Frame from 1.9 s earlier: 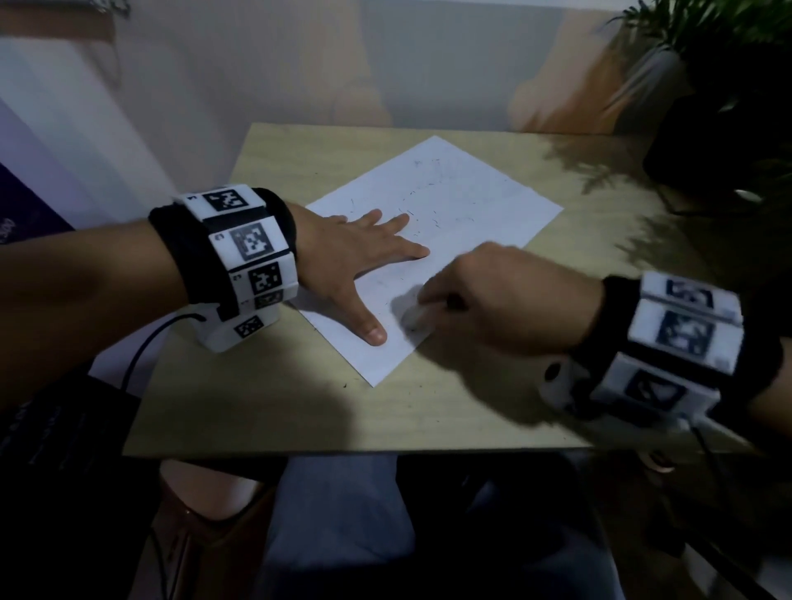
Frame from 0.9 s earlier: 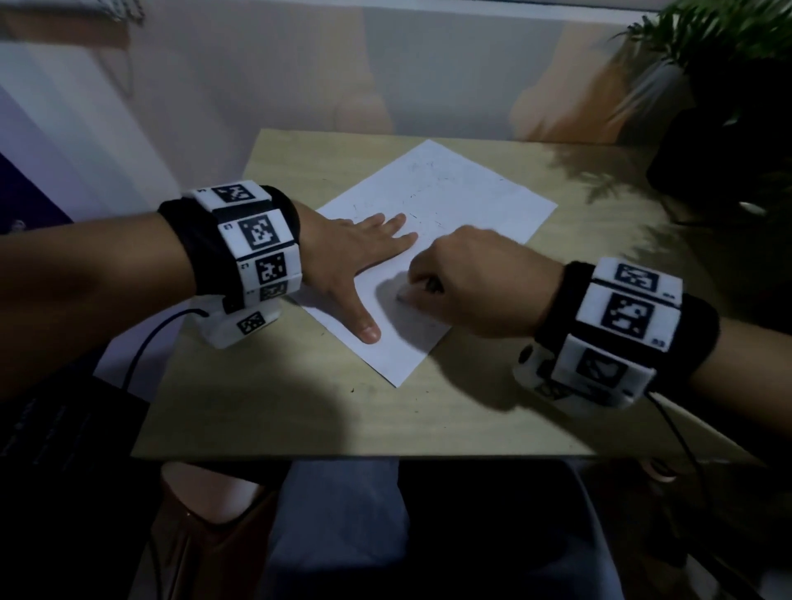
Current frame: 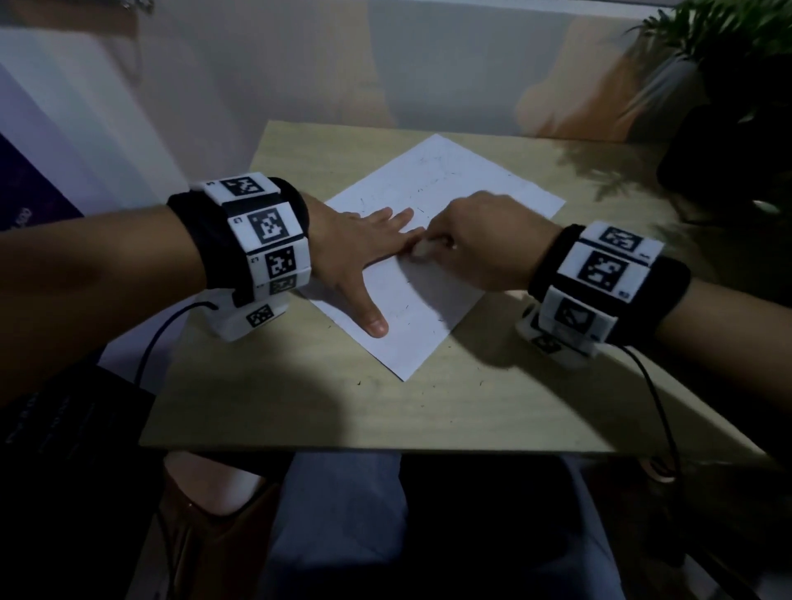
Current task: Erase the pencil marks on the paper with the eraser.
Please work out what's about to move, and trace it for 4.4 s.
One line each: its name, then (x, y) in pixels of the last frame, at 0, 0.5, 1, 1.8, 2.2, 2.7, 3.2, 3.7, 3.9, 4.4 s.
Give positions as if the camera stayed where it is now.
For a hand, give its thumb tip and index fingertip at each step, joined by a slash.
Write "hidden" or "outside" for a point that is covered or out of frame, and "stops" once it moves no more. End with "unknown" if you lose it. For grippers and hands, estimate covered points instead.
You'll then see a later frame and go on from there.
white sheet of paper: (423, 226) (418, 221) (417, 230) (420, 229) (419, 224) (414, 225) (409, 231) (394, 235) (410, 188) (391, 221)
white eraser: (423, 249) (394, 276) (399, 273) (424, 269) (401, 285) (383, 294) (403, 317) (399, 248) (373, 266) (388, 264)
left hand: (383, 333)/(420, 226) (383, 332)/(399, 218) (386, 330)/(399, 216) (371, 339)/(403, 222) (373, 342)/(405, 227) (369, 333)/(397, 218) (371, 331)/(382, 211) (367, 331)/(378, 209) (377, 333)/(385, 216) (361, 302)/(367, 209)
right hand: (414, 244)/(433, 253) (394, 268)/(417, 271) (401, 270)/(437, 280) (419, 267)/(460, 279) (399, 269)/(430, 274) (381, 284)/(399, 290) (394, 303)/(405, 313) (398, 238)/(421, 243) (372, 251)/(399, 258) (386, 259)/(398, 253)

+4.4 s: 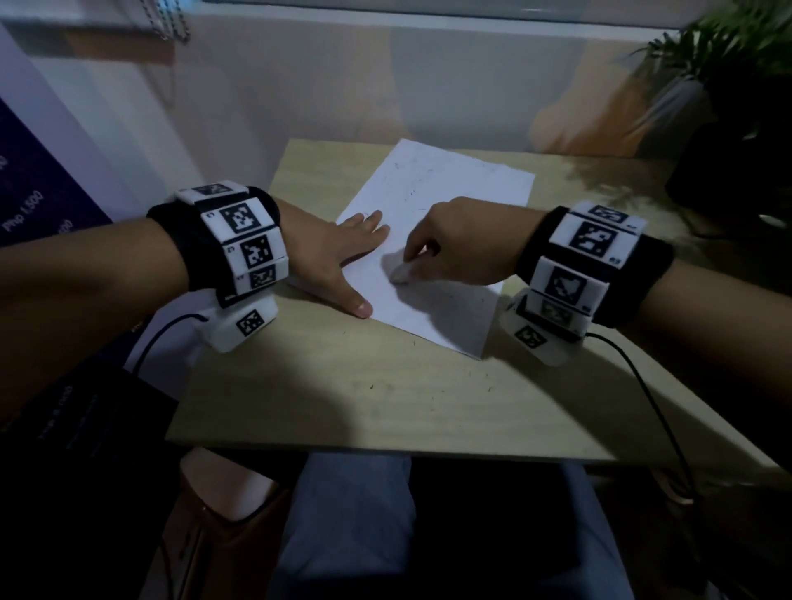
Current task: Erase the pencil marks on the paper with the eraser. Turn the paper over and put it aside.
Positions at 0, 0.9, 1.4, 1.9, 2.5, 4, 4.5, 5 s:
white sheet of paper: (405, 233) (390, 244) (419, 238) (427, 242) (417, 239) (364, 7) (376, 51) (389, 45)
white eraser: (401, 273) (392, 255) (472, 245) (580, 257) hidden hidden hidden hidden
left hand: (375, 310)/(382, 221) (368, 309)/(389, 228) (364, 305)/(385, 230) (387, 268)/(383, 235) (388, 193)/(359, 196) (246, 59)/(264, 60) (268, 80)/(278, 80) (309, 88)/(307, 66)
right hand: (399, 269)/(410, 264) (387, 250)/(414, 249) (465, 240)/(489, 242) (578, 251)/(616, 263) (466, 219)/(504, 226) (513, 36)/(499, 70) (509, 87)/(491, 97) (518, 102)/(507, 118)

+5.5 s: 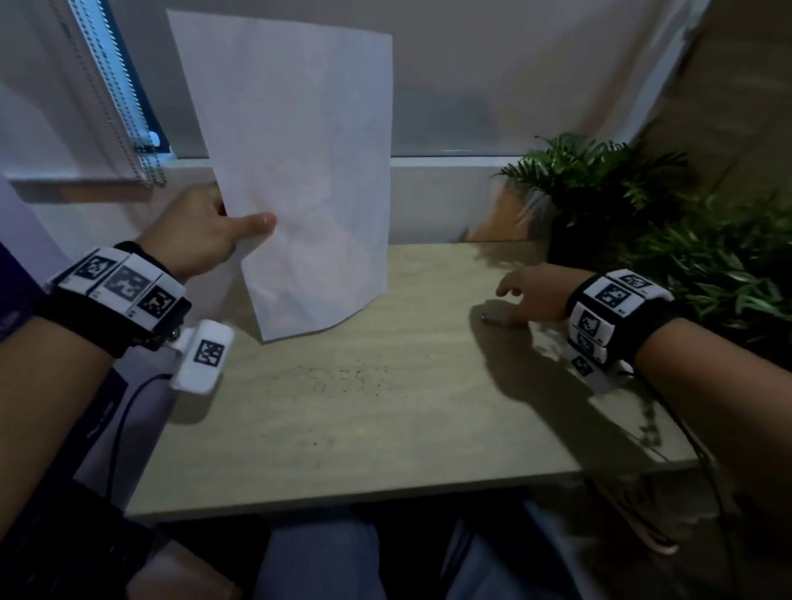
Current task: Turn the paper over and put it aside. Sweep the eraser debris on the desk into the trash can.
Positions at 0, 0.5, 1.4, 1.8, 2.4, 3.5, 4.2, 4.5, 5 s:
white sheet of paper: (303, 179) (369, 176) (479, 261) (481, 283) stops
white eraser: (495, 319) (491, 264) (474, 287) (486, 292) (494, 295) stops
left hand: (273, 209)/(268, 200) (338, 202)/(332, 206) (455, 276)/(458, 310) (408, 322)/(379, 343) unknown
right hand: (495, 317)/(499, 291) (490, 269)/(515, 283) (476, 284)/(490, 284) (472, 286)/(505, 300) unknown

